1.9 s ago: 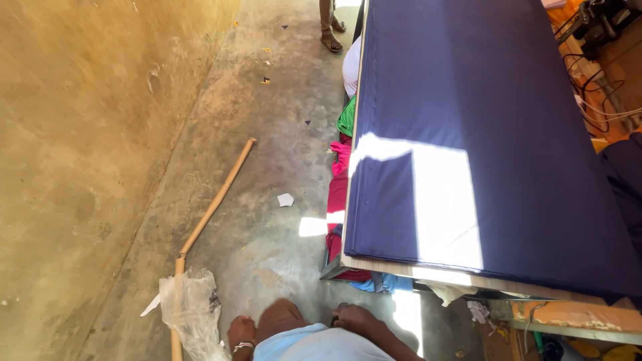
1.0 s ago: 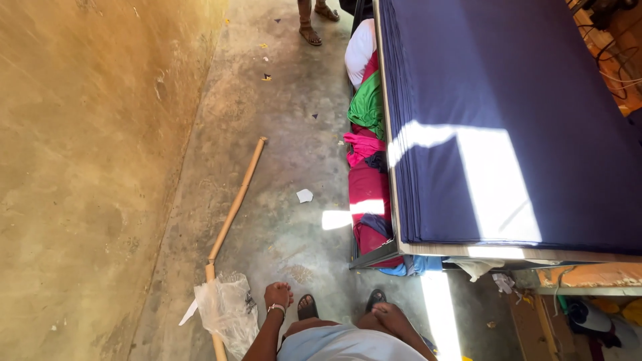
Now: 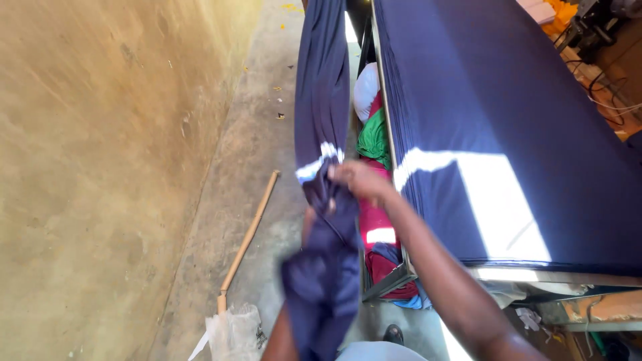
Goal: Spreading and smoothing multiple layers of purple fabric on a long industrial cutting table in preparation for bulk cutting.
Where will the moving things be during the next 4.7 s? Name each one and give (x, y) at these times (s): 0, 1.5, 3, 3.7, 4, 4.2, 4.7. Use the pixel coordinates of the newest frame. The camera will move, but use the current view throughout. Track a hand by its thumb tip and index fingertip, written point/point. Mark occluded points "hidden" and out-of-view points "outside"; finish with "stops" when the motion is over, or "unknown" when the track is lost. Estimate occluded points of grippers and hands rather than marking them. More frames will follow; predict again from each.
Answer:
purple fabric sheet: (323, 150) (353, 189) (316, 210) (336, 228) (344, 258) (343, 256) (338, 224)
left hand: (335, 200)/(331, 204) (365, 267)/(364, 270) (276, 261)/(279, 250) (304, 290)/(301, 270) (254, 300)/(253, 289) (259, 306)/(260, 300) (331, 316)/(334, 317)
right hand: (333, 172)/(331, 174) (388, 260)/(375, 257) (387, 357)/(384, 352) outside/(392, 360) outside outside (349, 355)/(358, 350)

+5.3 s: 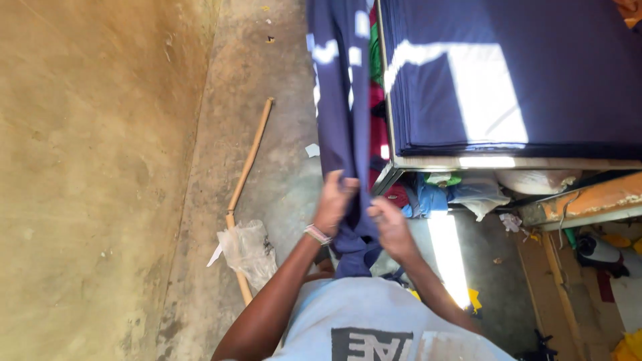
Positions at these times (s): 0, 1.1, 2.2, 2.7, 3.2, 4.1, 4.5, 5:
purple fabric sheet: (343, 120) (335, 133) (331, 104) (329, 121) (341, 112) (327, 122) (327, 156) (342, 161)
left hand: (352, 184)/(344, 171) (319, 195)/(316, 191) (345, 203)/(341, 216) (321, 192)/(326, 196) (344, 212)/(346, 216) (345, 212)/(347, 217) (337, 212)/(342, 213) (337, 216)/(346, 212)
right hand: (373, 215)/(373, 212) (374, 226)/(377, 229) (355, 233)/(354, 230) (373, 230)/(373, 228) (367, 230)/(370, 229) (352, 225)/(350, 219) (346, 221)/(347, 215) (347, 222)/(347, 219)

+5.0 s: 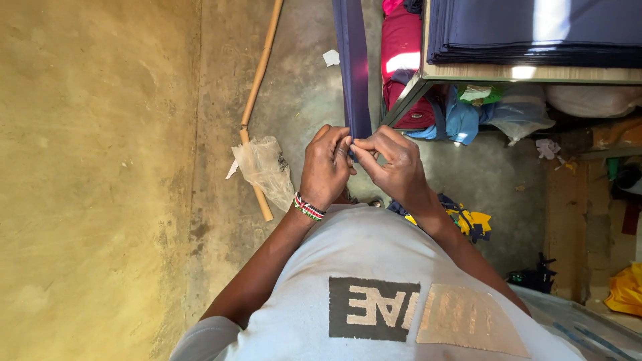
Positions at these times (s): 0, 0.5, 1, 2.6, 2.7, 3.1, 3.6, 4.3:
purple fabric sheet: (353, 68) (346, 53) (345, 51) outside outside outside outside outside
left hand: (344, 138)/(355, 133) (341, 140)/(352, 140) (334, 127)/(339, 145) unknown
right hand: (354, 145)/(354, 141) (347, 152)/(346, 152) (370, 130)/(363, 122) (485, 70)/(493, 61) (536, 42)/(532, 43) outside outside outside

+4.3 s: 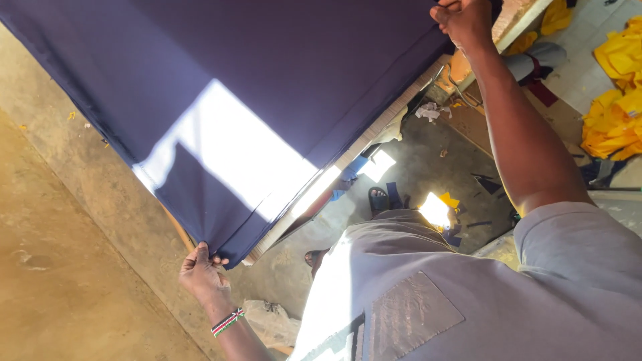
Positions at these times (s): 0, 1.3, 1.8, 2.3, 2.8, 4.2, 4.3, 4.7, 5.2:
purple fabric sheet: (241, 100) (243, 117) (247, 114) (260, 89) (272, 65) (266, 41) (266, 39) (261, 51) (261, 51)
left hand: (205, 245)/(207, 249) (213, 254)/(213, 260) (215, 251)/(215, 257) (200, 210)/(160, 213) (216, 219)/(189, 208) (203, 243)/(178, 238) (203, 245)/(185, 237) (206, 245)/(182, 235) (196, 254)/(174, 241)

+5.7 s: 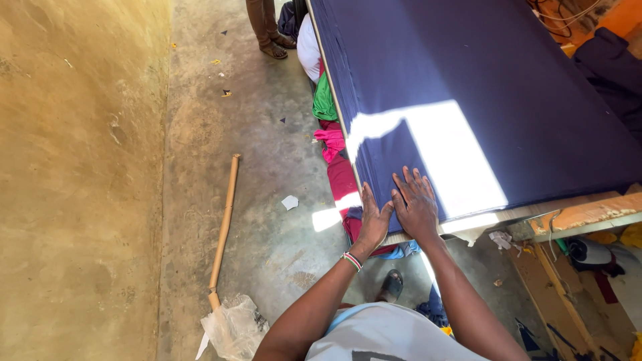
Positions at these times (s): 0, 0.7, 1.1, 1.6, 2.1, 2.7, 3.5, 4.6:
left hand: (393, 201)/(365, 181) (392, 207)/(371, 187) (347, 140)/(347, 133) (344, 58)/(342, 49) (331, 28)/(324, 21) (347, 63)/(343, 55) (349, 78)/(337, 65) (362, 77)/(347, 76)
right hand: (393, 190)/(392, 175) (379, 179)/(386, 163) (372, 179)/(380, 161) (367, 163)/(369, 155) (363, 156)/(365, 150) (356, 178)/(371, 157) (361, 168)/(373, 157) (371, 167)/(381, 160)

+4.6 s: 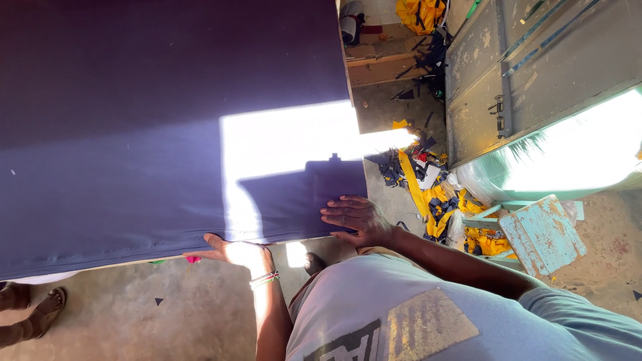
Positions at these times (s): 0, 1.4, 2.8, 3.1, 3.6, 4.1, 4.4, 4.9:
left hand: (200, 232)/(184, 250) (274, 219)/(261, 233) (392, 317)/(394, 309) (409, 344)/(410, 337) (400, 322)/(398, 319) (392, 319)/(394, 311) (394, 319)/(403, 311) (399, 320)/(412, 312)
right hand: (329, 234)/(324, 220) (351, 235)/(336, 222) (409, 247)/(391, 233) (434, 269)/(414, 260) (431, 252)/(425, 251) (416, 230)/(407, 226) (421, 230)/(414, 226) (426, 231)/(419, 227)

